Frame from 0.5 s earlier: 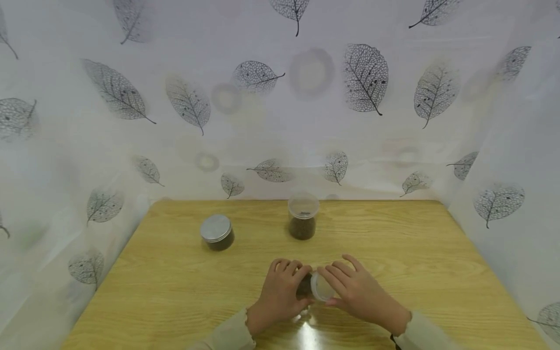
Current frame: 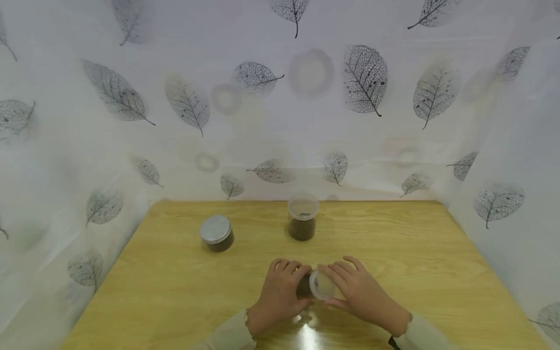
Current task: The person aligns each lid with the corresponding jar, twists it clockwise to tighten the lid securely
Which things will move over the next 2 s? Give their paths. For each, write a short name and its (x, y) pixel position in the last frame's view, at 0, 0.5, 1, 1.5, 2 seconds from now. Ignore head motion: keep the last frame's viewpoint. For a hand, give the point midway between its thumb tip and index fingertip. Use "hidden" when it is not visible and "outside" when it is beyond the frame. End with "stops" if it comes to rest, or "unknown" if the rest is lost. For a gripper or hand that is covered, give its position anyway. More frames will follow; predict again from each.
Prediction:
small clear jar with translucent lid and dark contents: (313, 285) (320, 276) (345, 256) (366, 224) (372, 217)
left hand: (312, 287) (320, 282) (350, 259) (368, 228) (373, 221)
right hand: (320, 285) (324, 287) (346, 264) (366, 232) (373, 223)

